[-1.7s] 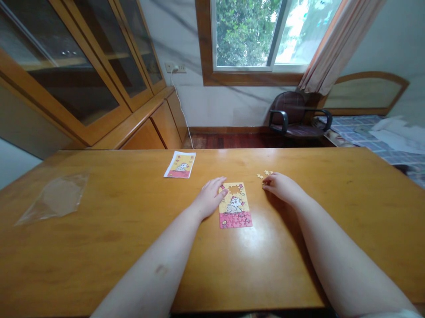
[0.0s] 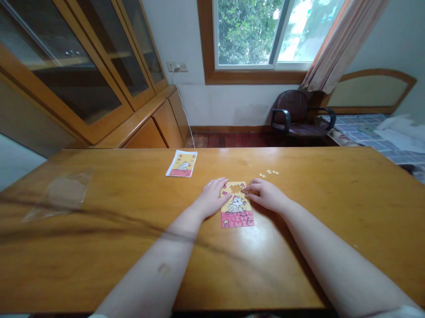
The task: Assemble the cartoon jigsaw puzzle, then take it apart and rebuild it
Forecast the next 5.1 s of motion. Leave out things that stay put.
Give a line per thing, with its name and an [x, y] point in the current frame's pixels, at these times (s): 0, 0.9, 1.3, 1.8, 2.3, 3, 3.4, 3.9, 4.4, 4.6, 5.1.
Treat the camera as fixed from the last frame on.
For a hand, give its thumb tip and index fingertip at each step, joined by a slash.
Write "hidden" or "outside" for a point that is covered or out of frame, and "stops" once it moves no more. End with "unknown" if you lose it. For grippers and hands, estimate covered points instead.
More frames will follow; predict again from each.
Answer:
left hand: [230, 194]/[229, 180] [232, 204]/[235, 189] stops

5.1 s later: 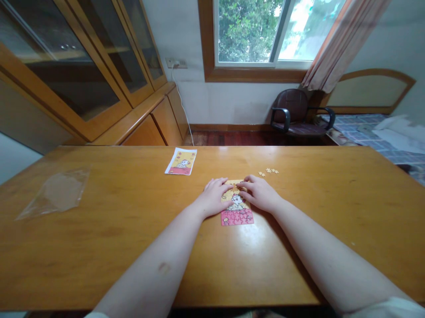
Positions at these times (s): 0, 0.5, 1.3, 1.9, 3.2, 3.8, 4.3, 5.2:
small yellow jigsaw piece: [262, 174] [256, 177] [253, 184] [247, 187] [243, 193] [241, 192] stops
right hand: [240, 192]/[237, 187] [259, 179]/[257, 179] [254, 185]/[257, 184] [250, 190]/[250, 190] [246, 192]/[250, 199] [245, 193]/[244, 195] [245, 191]/[243, 191] [243, 192]/[241, 188]

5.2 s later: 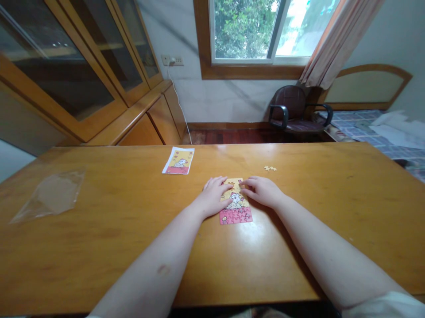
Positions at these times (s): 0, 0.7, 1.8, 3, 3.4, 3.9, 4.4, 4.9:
left hand: [231, 200]/[233, 187] [234, 196]/[233, 190] [234, 198]/[234, 189] [235, 198]/[235, 188] [235, 196]/[234, 188] [235, 195]/[235, 187] [235, 198]/[238, 186] [235, 202]/[239, 196]

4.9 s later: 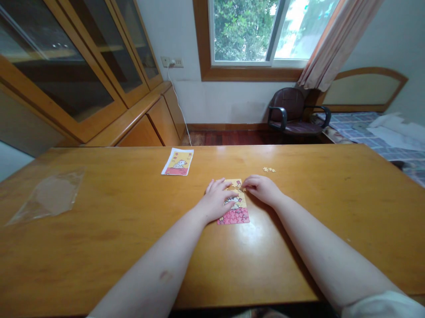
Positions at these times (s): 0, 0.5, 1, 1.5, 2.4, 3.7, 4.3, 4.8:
left hand: [234, 203]/[238, 197] [234, 203]/[237, 196] [234, 203]/[237, 196] [232, 200]/[235, 195] [230, 197]/[231, 188] stops

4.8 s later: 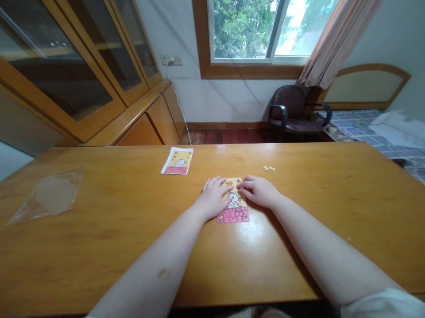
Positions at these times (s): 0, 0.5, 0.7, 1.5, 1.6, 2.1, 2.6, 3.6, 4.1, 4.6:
small yellow jigsaw piece: [266, 168] [266, 168] [266, 168] [266, 168] [266, 168] [263, 167] [257, 175] [252, 186] [251, 193] [249, 195]
left hand: [231, 199]/[233, 188] [232, 200]/[234, 187] [232, 201]/[234, 188] [232, 199]/[233, 189] [232, 199]/[233, 189] [229, 193]/[228, 182] stops
right hand: [241, 190]/[237, 189] [243, 187]/[239, 185] [245, 188]/[240, 187] [243, 190]/[241, 191] [243, 190]/[240, 190] [262, 172]/[262, 164] [260, 175]/[256, 176] [256, 192]/[254, 192] [254, 195]/[253, 191] [254, 196]/[253, 195]

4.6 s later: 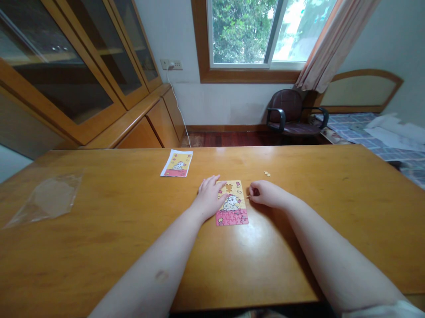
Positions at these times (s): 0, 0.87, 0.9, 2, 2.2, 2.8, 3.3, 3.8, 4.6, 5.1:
small yellow jigsaw piece: [248, 197] [236, 193] [235, 193] [231, 192] stops
left hand: [226, 195]/[226, 183] [228, 197]/[226, 184] [228, 197]/[226, 184] [227, 196]/[226, 192] [228, 197]/[227, 194] [227, 196]/[228, 193] [227, 195]/[227, 193] [227, 195]/[227, 193] [228, 196]/[229, 189] [228, 197]/[228, 189]
right hand: [253, 198]/[252, 197] [238, 194]/[236, 194] [238, 194]/[236, 194] [235, 195]/[233, 194] [236, 195]/[233, 196] [236, 195]/[233, 195] [236, 196]/[232, 195] [235, 193]/[232, 189] [232, 192]/[230, 188] [236, 191]/[233, 191]

